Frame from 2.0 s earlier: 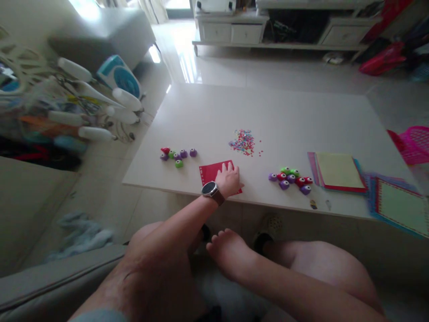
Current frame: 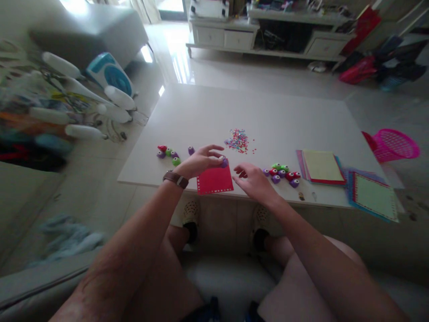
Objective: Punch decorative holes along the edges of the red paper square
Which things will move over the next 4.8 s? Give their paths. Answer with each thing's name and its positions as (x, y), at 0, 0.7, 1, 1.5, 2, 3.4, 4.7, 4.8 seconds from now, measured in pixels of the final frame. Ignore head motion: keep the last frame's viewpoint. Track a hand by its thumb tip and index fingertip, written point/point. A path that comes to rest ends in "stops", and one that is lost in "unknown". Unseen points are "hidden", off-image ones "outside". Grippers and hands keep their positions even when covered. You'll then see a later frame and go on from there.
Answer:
purple craft punch: (224, 162) (243, 172) (239, 180) (238, 185) stops
left hand: (225, 161)/(224, 150) (223, 171)/(225, 162) (217, 174)/(217, 161) (217, 177)/(217, 166) (217, 177)/(218, 166) (219, 168)/(220, 167) (228, 180)/(224, 177) (228, 182)/(225, 178)
right hand: (234, 177)/(233, 175) (244, 177)/(239, 174) (243, 184)/(237, 183) (241, 188)/(237, 188) (241, 189)/(237, 190) (240, 185)/(241, 184) (237, 183)/(236, 184) (237, 183)/(236, 185)

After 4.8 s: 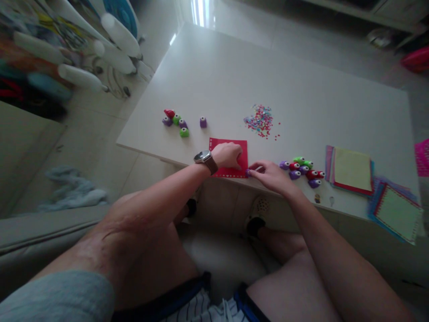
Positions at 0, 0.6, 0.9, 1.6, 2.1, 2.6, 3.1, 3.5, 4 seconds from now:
purple craft punch: (249, 172) (248, 173) (249, 173) (250, 172) (261, 164) (266, 168) (269, 166) (275, 168) hidden
left hand: (240, 168)/(236, 162) (240, 167)/(236, 162) (248, 170)/(236, 166) (245, 172)/(234, 165) (235, 169)/(233, 164) (233, 169)/(232, 165) (233, 169)/(232, 165) (232, 171)/(232, 167) (241, 151)/(245, 148)
right hand: (249, 171)/(248, 172) (246, 172)/(245, 173) (246, 173)/(246, 174) (247, 170)/(248, 171) (261, 167)/(257, 165) (263, 171)/(252, 165) (265, 167)/(255, 158) (278, 169)/(268, 167) (270, 169)/(264, 165)

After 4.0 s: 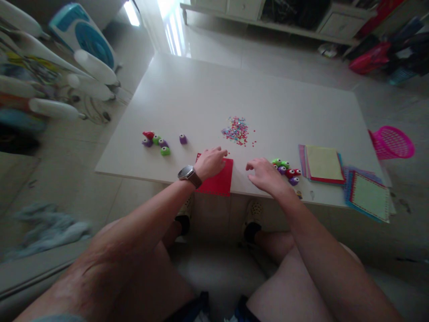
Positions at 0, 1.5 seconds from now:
left hand: (222, 161)/(227, 158) (228, 155)/(235, 147)
right hand: (251, 174)/(246, 171) (240, 180)/(239, 181)

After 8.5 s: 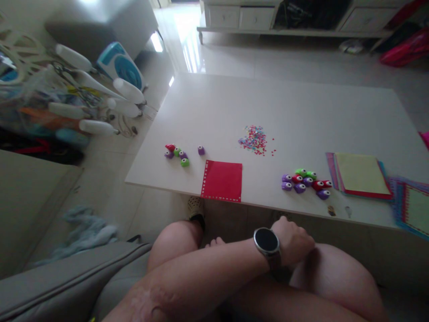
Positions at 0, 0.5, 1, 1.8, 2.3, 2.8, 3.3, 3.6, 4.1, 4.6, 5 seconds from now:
green craft punch: (185, 162) (185, 162) (185, 162) hidden hidden (251, 175) (252, 180) (253, 182) stops
left hand: (305, 247)/(301, 250) (304, 246)/(301, 250) (243, 165)/(246, 163) (195, 165)/(195, 162) (250, 170)/(241, 168) (233, 176)/(235, 163) (227, 183)/(228, 169) (226, 180)/(229, 170) (225, 168)/(236, 161) (224, 168)/(235, 158) (224, 166)/(234, 157)

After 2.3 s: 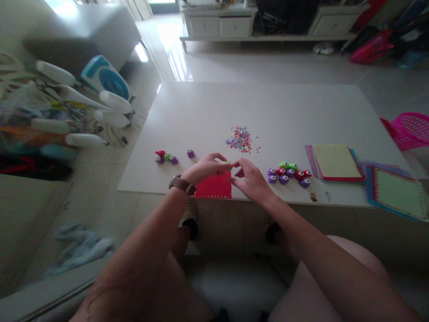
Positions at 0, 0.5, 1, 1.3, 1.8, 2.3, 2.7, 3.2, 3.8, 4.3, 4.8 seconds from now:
green craft punch: hidden (239, 172) (241, 176) (242, 178) (244, 179) (243, 180) (243, 180) (242, 182) stops
left hand: (235, 167)/(228, 165) (222, 175)/(223, 162) (218, 181)/(218, 168) (216, 179)/(218, 169) (214, 168)/(223, 161) (213, 167)/(222, 157) (212, 166)/(221, 157) (214, 166)/(222, 156) (215, 168)/(222, 159) (229, 185)/(224, 179) (227, 188)/(224, 180)
right hand: (230, 177)/(230, 169) (239, 175)/(236, 174) (244, 178)/(239, 176) (246, 180)/(240, 179) (244, 182)/(242, 180) (243, 183)/(242, 180) (243, 184)/(242, 181) (243, 184)/(240, 183) (241, 187)/(236, 186) (236, 184)/(236, 184) (237, 184)/(236, 184)

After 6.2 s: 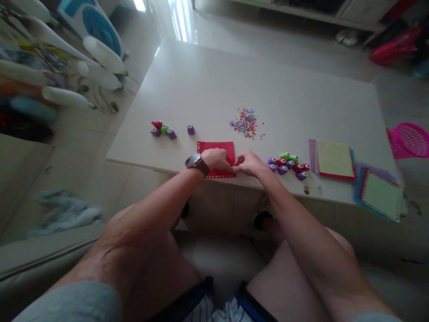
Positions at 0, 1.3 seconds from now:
left hand: (235, 171)/(225, 166) (225, 172)/(223, 164)
right hand: (232, 171)/(233, 169) (254, 167)/(244, 161)

